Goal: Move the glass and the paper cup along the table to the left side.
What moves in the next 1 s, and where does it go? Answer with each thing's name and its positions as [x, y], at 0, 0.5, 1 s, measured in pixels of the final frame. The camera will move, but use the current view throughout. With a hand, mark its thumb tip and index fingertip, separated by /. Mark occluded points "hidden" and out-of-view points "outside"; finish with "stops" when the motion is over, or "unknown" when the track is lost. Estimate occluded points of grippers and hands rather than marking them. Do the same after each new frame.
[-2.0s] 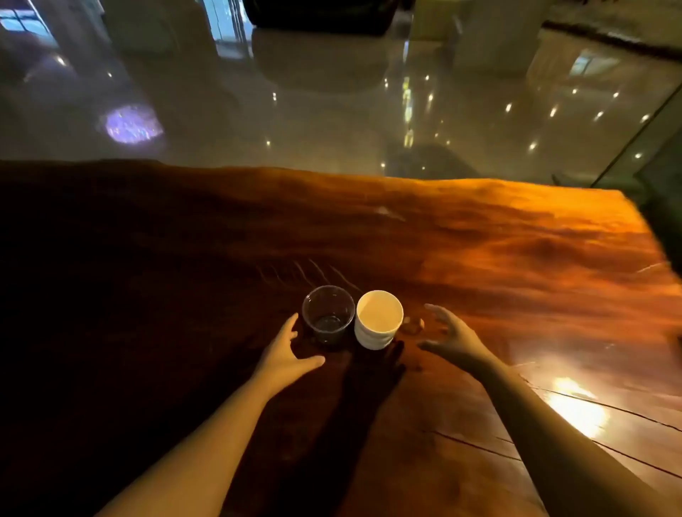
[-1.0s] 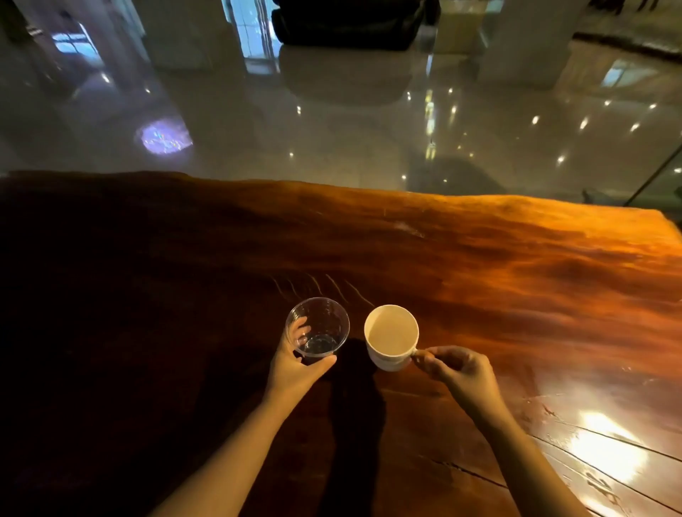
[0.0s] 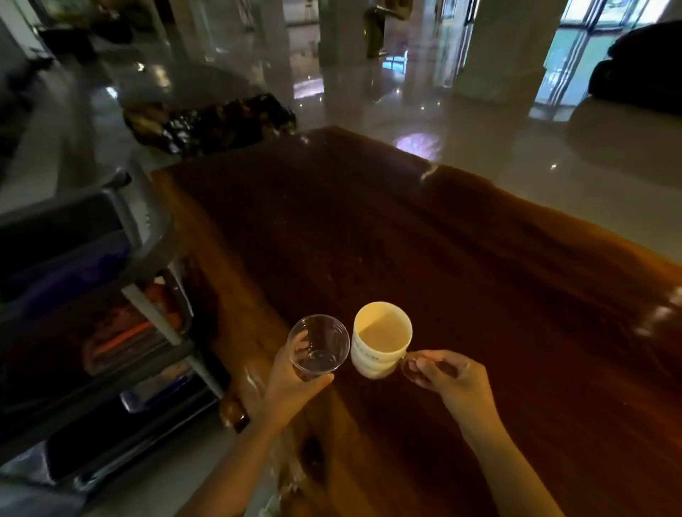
clear glass: [318, 346] [302, 345] [306, 351]
white cup with handle: [380, 339] [343, 346] [351, 349]
left hand: [333, 377]/[307, 329] [303, 368]/[293, 333] [310, 376]/[290, 334]
right hand: [415, 360]/[412, 354] [357, 367]/[355, 363] [370, 373]/[381, 362]

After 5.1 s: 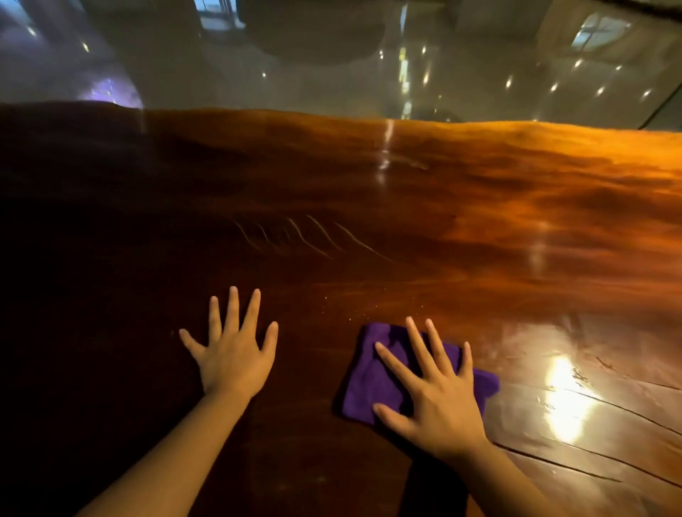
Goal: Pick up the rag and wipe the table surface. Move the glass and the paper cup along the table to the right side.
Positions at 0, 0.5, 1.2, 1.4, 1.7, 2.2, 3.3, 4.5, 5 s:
purple rag: [410, 375] [383, 210] [329, 302] [341, 403] [352, 495] [362, 487] hidden hidden hidden
left hand: [273, 323]/[252, 289] [275, 324]/[253, 289] [272, 323]/[255, 288] [271, 322]/[254, 289] [273, 329]/[253, 297] outside/[363, 456] unknown
right hand: [371, 402]/[378, 341] [357, 214]/[372, 190] [297, 319]/[299, 289] [304, 434]/[306, 385] outside/[308, 453] outside/[375, 466] unknown

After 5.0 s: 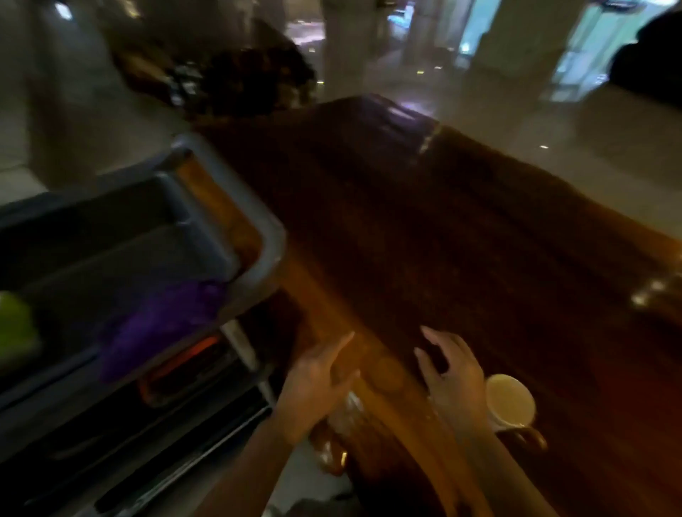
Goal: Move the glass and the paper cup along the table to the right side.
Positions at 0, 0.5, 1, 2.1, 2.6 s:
clear glass: hidden [452, 407] [467, 398] outside outside
white cup with handle: [508, 404] [499, 407] [523, 412] outside outside
left hand: [360, 372]/[354, 327] [457, 438]/[441, 376] [477, 430]/[466, 378] outside outside
right hand: [416, 350]/[420, 327] [531, 441]/[533, 432] [558, 452]/[558, 439] outside outside

